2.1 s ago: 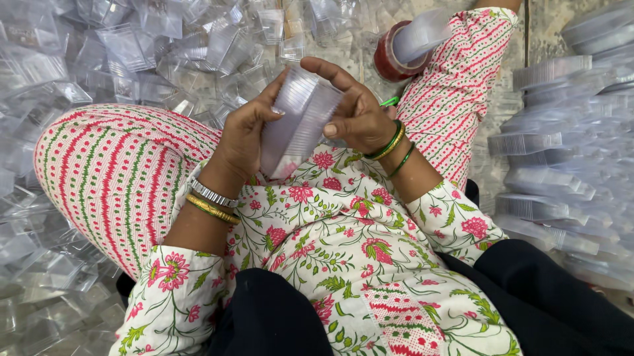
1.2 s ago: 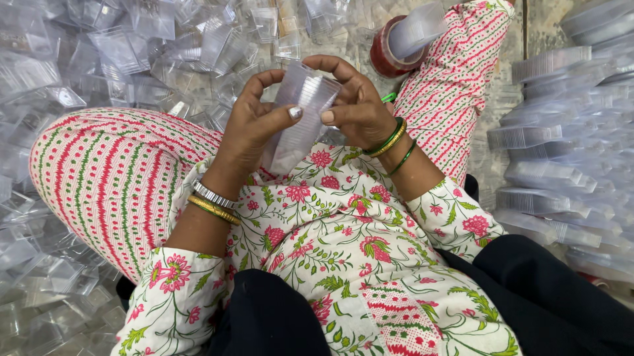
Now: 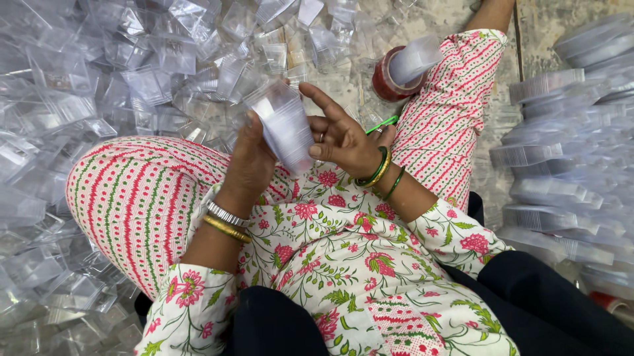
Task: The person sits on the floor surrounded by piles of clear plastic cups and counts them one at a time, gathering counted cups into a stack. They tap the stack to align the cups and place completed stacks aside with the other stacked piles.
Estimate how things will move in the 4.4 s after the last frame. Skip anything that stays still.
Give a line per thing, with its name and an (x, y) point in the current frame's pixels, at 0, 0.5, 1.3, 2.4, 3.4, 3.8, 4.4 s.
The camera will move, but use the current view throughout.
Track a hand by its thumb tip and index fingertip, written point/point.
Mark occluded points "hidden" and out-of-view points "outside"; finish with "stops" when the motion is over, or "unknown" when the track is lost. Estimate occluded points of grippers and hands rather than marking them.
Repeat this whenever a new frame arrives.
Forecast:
stack of clear plastic cups: (284, 127) (299, 148) (287, 141) (304, 152) (520, 153) (517, 155) (535, 129)
left hand: (252, 112)/(282, 87) (284, 118)/(302, 123) (253, 93)/(309, 123) (287, 112)/(301, 138) (230, 97)/(263, 101) (224, 99)/(252, 103) (236, 98)/(259, 100)
right hand: (310, 154)/(302, 85) (320, 138)/(307, 127) (419, 57)/(422, 45) (323, 131)/(315, 122) (548, 148)/(529, 140) (544, 144)/(527, 139) (457, 98)/(468, 85)

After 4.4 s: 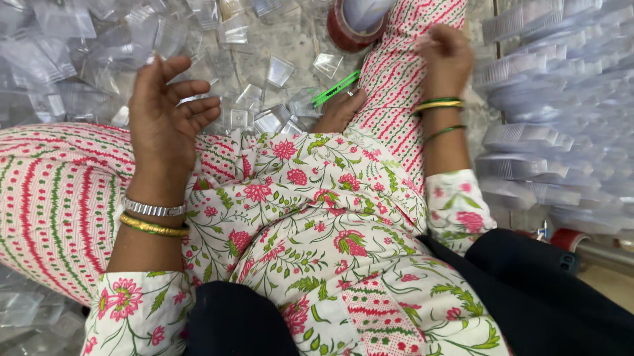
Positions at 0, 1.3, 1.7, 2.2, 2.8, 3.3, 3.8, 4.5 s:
stack of clear plastic cups: hidden (258, 96) (244, 92) (237, 95) (229, 82) (229, 77) (223, 80) (214, 84)
clear plastic cup: hidden (270, 89) (257, 84) (263, 84) outside outside hidden hidden
left hand: (150, 62)/(186, 63) (266, 124)/(253, 63) (263, 119)/(244, 63) (261, 121)/(240, 63) (259, 116)/(233, 58) (252, 108)/(218, 43) (241, 105)/(218, 49) (153, 60)/(212, 51)
right hand: (425, 40)/(436, 24) (273, 77)/(265, 70) (278, 90)/(270, 79) (285, 83)/(284, 71) outside outside outside (295, 91)/(279, 88)

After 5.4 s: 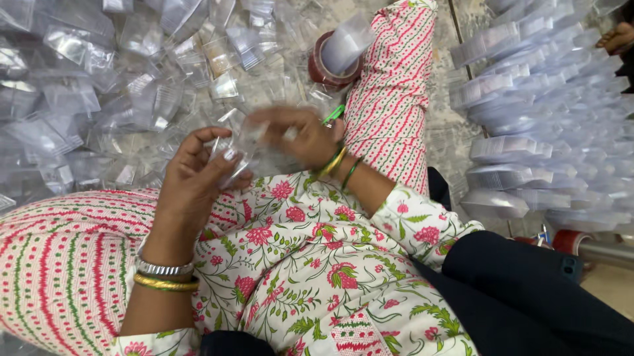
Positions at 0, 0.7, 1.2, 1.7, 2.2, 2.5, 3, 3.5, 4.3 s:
stack of clear plastic cups: (226, 158) (197, 149) (202, 151) (205, 152) (207, 152) (208, 150) (228, 139) (211, 143) (225, 141)
clear plastic cup: (320, 97) (320, 97) (291, 125) (252, 122) (300, 103) (282, 78) (210, 108) hidden hidden
left hand: (228, 154)/(226, 132) (184, 116)/(191, 122) (186, 117)/(191, 126) (196, 121)/(197, 130) (198, 124)/(195, 130) (200, 125)/(196, 130) (245, 157)/(228, 116) (206, 115)/(202, 122) (242, 142)/(226, 115)
right hand: (269, 136)/(259, 123) (318, 106)/(328, 104) (304, 103)/(302, 98) (297, 119)/(293, 110) (314, 97)/(314, 95) (298, 71)/(301, 69) (256, 136)/(244, 132) (270, 76)/(245, 65) (276, 105)/(270, 95)

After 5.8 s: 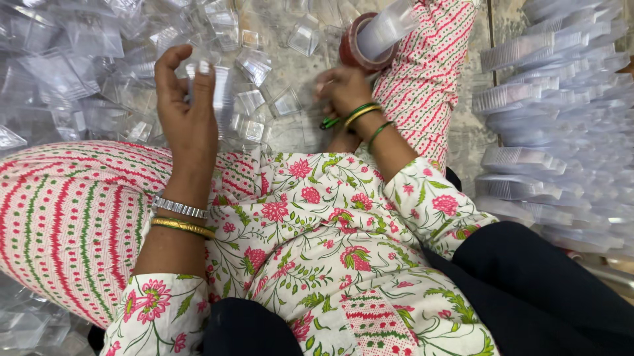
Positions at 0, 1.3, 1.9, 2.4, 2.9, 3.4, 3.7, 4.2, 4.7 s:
stack of clear plastic cups: (214, 97) (208, 93) (216, 101) (251, 124) (255, 119) (188, 88) (188, 85) stops
left hand: (209, 71)/(193, 56) (197, 63)/(190, 64) (209, 65)/(202, 68) (263, 113)/(249, 100) (269, 121)/(252, 75) (159, 61)/(143, 41) (158, 61)/(144, 43) stops
right hand: (318, 83)/(316, 82) (270, 100)/(247, 85) (282, 103)/(273, 89) (292, 84)/(289, 85) (277, 109)/(264, 106) (295, 73)/(278, 59) (276, 67)/(271, 57) (236, 106)/(213, 87) (269, 125)/(264, 116)

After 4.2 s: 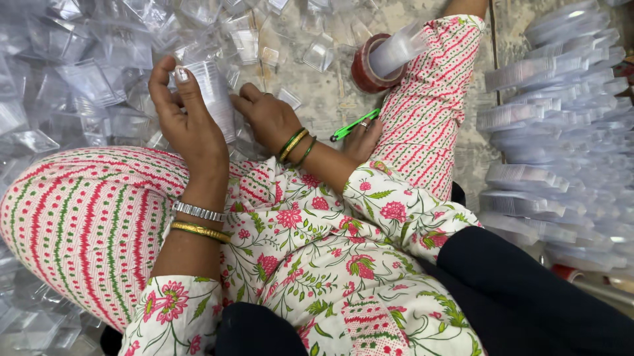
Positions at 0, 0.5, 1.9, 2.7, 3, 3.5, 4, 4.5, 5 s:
stack of clear plastic cups: (211, 99) (215, 97) (259, 139) (219, 111) (219, 108) (226, 104) (227, 104) stops
clear plastic cup: hidden (278, 142) (299, 77) hidden hidden hidden hidden hidden hidden
left hand: (184, 74)/(172, 58) (186, 71)/(175, 57) (263, 108)/(266, 104) (192, 84)/(187, 67) (194, 80)/(183, 62) (201, 76)/(188, 60) (204, 76)/(189, 59) (205, 75)/(189, 57) (208, 73)/(189, 54)
right hand: (251, 118)/(231, 99) (282, 137)/(278, 128) (314, 92)/(311, 78) (315, 74)/(296, 58) (260, 56)/(240, 25) (313, 67)/(308, 50) (304, 72)/(298, 63) (303, 118)/(301, 104) (282, 85)/(278, 79)

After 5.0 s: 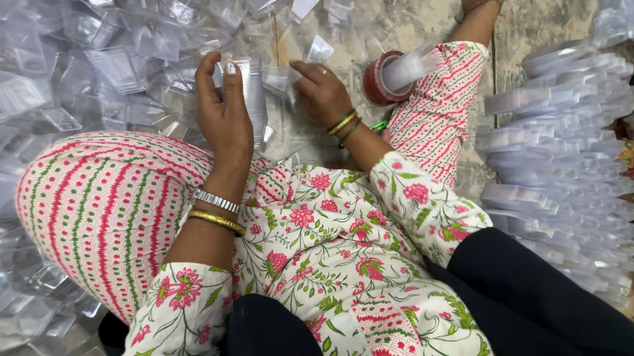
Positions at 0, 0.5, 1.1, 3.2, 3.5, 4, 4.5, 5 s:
stack of clear plastic cups: (248, 99) (251, 104) (281, 138) (292, 149) (287, 133) (281, 122) (276, 122) (274, 117)
stack of clear square plastic cups: (409, 68) (409, 68) (409, 68) (409, 68) (405, 69) (392, 65) (400, 71) (400, 71)
clear plastic cup: (278, 79) (313, 82) (327, 79) hidden hidden hidden hidden hidden
left hand: (232, 71)/(214, 51) (238, 76)/(228, 60) (288, 114)/(286, 92) (293, 117)/(303, 94) (280, 104)/(288, 82) (269, 90)/(271, 65) stops
right hand: (298, 90)/(296, 84) (319, 75)/(317, 63) (335, 81)/(335, 71) unknown

